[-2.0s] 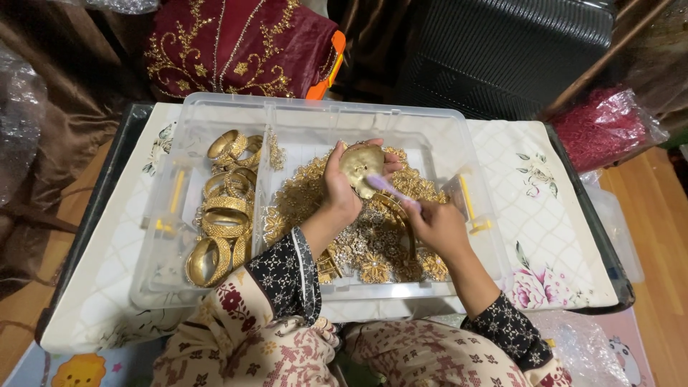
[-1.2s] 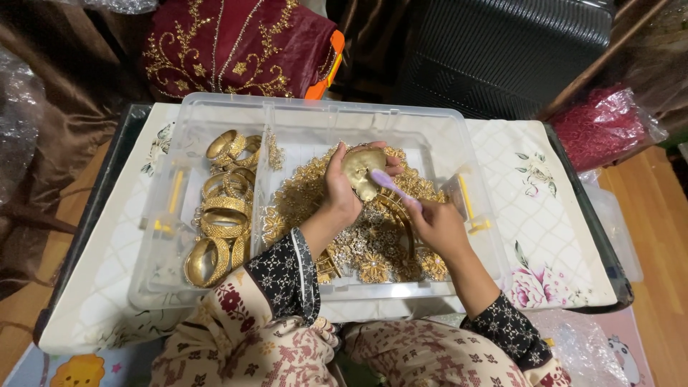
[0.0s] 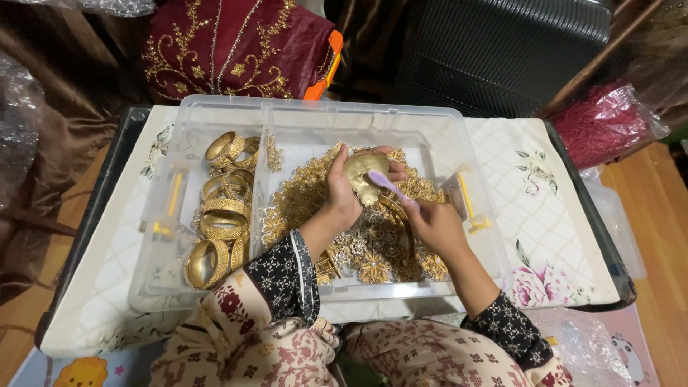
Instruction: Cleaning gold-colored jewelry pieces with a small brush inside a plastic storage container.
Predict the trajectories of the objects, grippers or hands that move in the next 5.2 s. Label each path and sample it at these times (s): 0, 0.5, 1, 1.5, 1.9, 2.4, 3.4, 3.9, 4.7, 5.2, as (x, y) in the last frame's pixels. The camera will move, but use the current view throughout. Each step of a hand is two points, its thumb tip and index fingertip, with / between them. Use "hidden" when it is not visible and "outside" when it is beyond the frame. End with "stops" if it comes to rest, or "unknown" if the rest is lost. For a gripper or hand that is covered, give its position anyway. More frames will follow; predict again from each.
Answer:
purple and white toothbrush: (400, 195) (398, 200) (404, 194) (393, 209) (395, 204) (400, 202) (402, 200) (403, 193) (412, 187) (406, 193)
left hand: (344, 141)/(390, 145) (344, 141)/(389, 145) (345, 143)/(389, 144) (346, 143)/(390, 147) (346, 142)/(389, 147) (346, 143)/(392, 146) (345, 141)/(389, 145) (359, 147)/(400, 154) (360, 146)/(390, 153) (352, 145)/(394, 151)
right hand: (406, 206)/(412, 224) (402, 210)/(409, 226) (407, 203)/(413, 222) (399, 213)/(404, 232) (400, 210)/(409, 233) (405, 209)/(413, 224) (410, 207)/(425, 227) (408, 203)/(424, 222) (415, 196)/(428, 220) (408, 203)/(421, 222)

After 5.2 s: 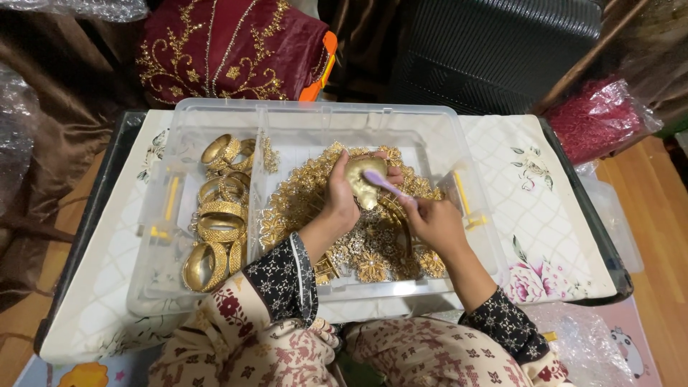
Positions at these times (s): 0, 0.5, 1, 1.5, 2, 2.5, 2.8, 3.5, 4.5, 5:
purple and white toothbrush: (400, 193) (394, 198) (403, 191) (403, 192) (399, 196) (393, 208) (394, 208) (394, 207) (399, 195) (409, 187)
gold pendant with gem and dangling chains: (365, 177) (367, 178) (372, 187) (376, 188) (374, 181) (364, 173) (362, 172) (353, 167) (362, 174) (365, 175)
left hand: (345, 147)/(387, 152) (346, 148)/(387, 154) (361, 150)/(391, 157) (363, 151)/(391, 159) (354, 148)/(396, 154) (342, 143)/(385, 145) (341, 143)/(383, 142) (329, 140)/(369, 134) (342, 147)/(381, 144) (345, 147)/(378, 148)
right hand: (402, 204)/(416, 223) (400, 205)/(413, 223) (403, 201)/(416, 219) (404, 202)/(418, 218) (404, 202)/(415, 224) (397, 218)/(415, 230) (400, 215)/(416, 232) (400, 215)/(419, 231) (403, 205)/(419, 221) (409, 196)/(425, 217)

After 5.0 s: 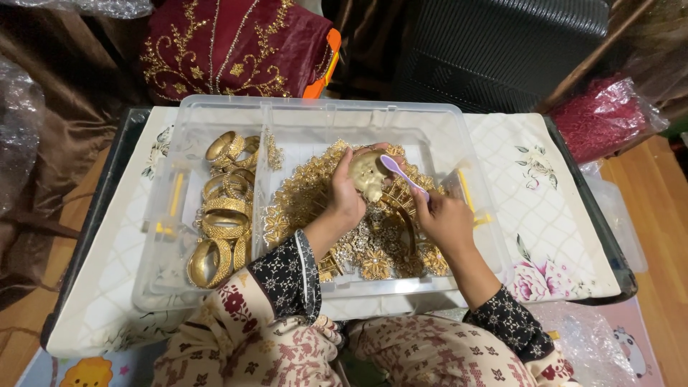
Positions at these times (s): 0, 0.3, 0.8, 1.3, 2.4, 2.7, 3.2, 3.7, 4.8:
purple and white toothbrush: (412, 185) (396, 197) (404, 189) (403, 190) (402, 193) (402, 195) stops
gold pendant with gem and dangling chains: (368, 173) (377, 177) (377, 184) (375, 179) (361, 169) (361, 169) (353, 165) (367, 172) (385, 183)
left hand: (347, 144)/(380, 146) (356, 147)/(397, 151) (359, 151)/(401, 156) (356, 143)/(390, 152) (339, 138)/(381, 138) (338, 139)/(380, 137) (333, 141)/(367, 133) (345, 145)/(385, 143) (374, 157)/(409, 162)
right hand: (411, 195)/(427, 216) (400, 204)/(416, 226) (405, 200)/(419, 216) (405, 200)/(419, 217) (407, 204)/(423, 222) (408, 203)/(422, 224) (403, 211)/(421, 226) (403, 210)/(419, 231) (401, 206)/(413, 221)

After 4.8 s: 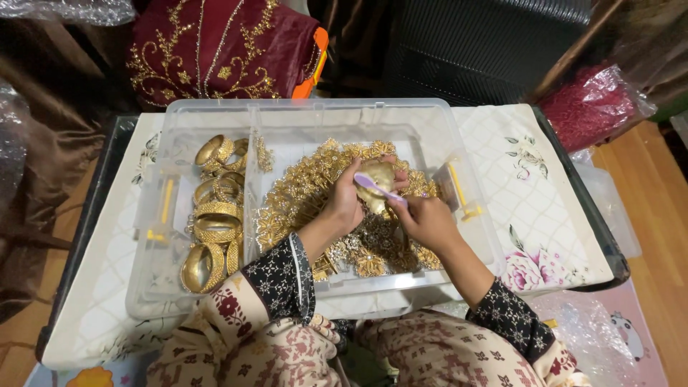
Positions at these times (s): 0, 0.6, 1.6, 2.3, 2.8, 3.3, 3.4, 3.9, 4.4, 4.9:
purple and white toothbrush: (390, 196) (386, 200) (393, 189) (396, 187) (387, 197) (384, 196) (400, 185) (384, 204) (420, 180) (420, 174)
gold pendant with gem and dangling chains: (375, 182) (371, 180) (367, 183) (364, 181) (372, 184) (366, 184) (359, 181) (355, 171) (360, 172) (381, 185)
left hand: (363, 156)/(398, 159) (353, 152)/(391, 155) (349, 151)/(388, 153) (345, 148)/(387, 150) (353, 152)/(395, 160) (341, 148)/(388, 158) (337, 150)/(381, 155) (334, 144)/(369, 141) (343, 147)/(361, 144) (372, 165)/(374, 180)
right hand: (393, 204)/(406, 219) (390, 210)/(406, 224) (400, 203)/(412, 220) (398, 197)/(412, 216) (393, 207)/(410, 223) (393, 205)/(411, 225) (403, 196)/(419, 218) (393, 208)/(411, 227) (387, 203)/(394, 192) (397, 194)/(397, 200)

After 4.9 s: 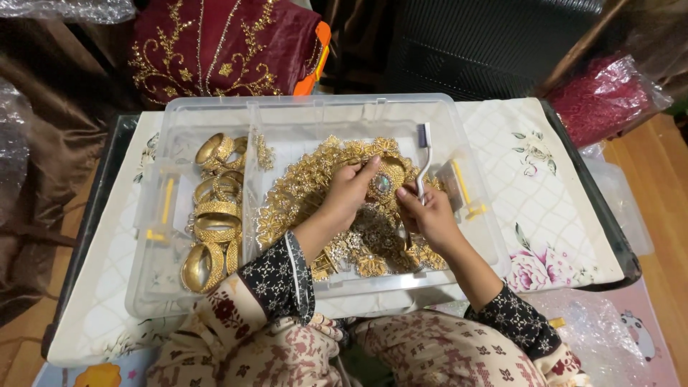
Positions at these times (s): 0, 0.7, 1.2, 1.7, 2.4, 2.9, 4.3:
purple and white toothbrush: (424, 170) (424, 167) (446, 163) (444, 165) (413, 183) (403, 195) (393, 210)
gold pendant with gem and dangling chains: (384, 181) (390, 181) (400, 170) (399, 171) (363, 149) (374, 158) (368, 156)
left hand: (375, 160)/(377, 176) (375, 156)/(386, 142) (391, 172)/(386, 154) (397, 188)/(387, 207) (365, 156)/(368, 169) (372, 163)/(374, 176) (365, 164)/(372, 174)
right hand: (400, 190)/(400, 196) (408, 192)/(409, 202) (418, 186)/(417, 193) (416, 187)/(416, 192) (423, 184)/(414, 182) (416, 185)/(424, 204) (403, 195)/(411, 209)

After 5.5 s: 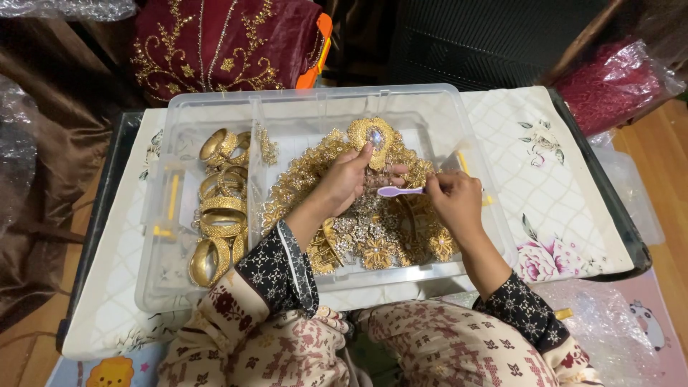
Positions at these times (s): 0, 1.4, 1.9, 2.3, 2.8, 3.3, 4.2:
purple and white toothbrush: (416, 190) (410, 189) (411, 187) (405, 203) (405, 187) (432, 169) (410, 189)
left hand: (376, 143)/(378, 163) (361, 143)/(368, 150) (371, 134)/(382, 144) (356, 137)/(369, 148) (366, 144)/(378, 159) (368, 148)/(379, 162) (363, 143)/(378, 157)
right hand: (429, 178)/(434, 197) (417, 178)/(421, 196) (419, 179)/(420, 197) (416, 190)/(422, 204) (415, 179)/(419, 192) (444, 159)/(435, 180) (420, 178)/(424, 195)

